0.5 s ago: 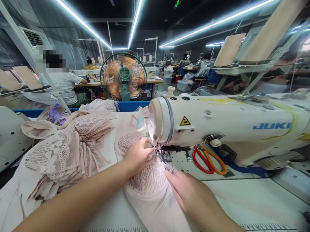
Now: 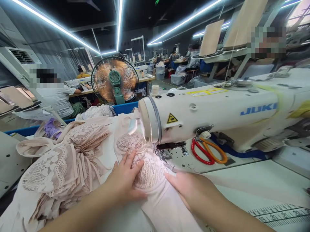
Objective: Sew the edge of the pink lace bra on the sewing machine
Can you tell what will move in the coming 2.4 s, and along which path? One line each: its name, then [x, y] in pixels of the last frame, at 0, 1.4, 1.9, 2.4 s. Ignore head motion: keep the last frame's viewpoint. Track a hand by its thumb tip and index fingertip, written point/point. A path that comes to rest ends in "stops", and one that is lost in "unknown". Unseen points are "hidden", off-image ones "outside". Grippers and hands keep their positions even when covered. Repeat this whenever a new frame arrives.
pink lace bra: [148, 171] [150, 161] [149, 163] [147, 154]
left hand: [145, 199]/[143, 160] [160, 188]/[162, 173] [172, 224]/[174, 200] [159, 193]/[166, 186]
right hand: [180, 190]/[170, 183] [204, 218]/[184, 210] unknown

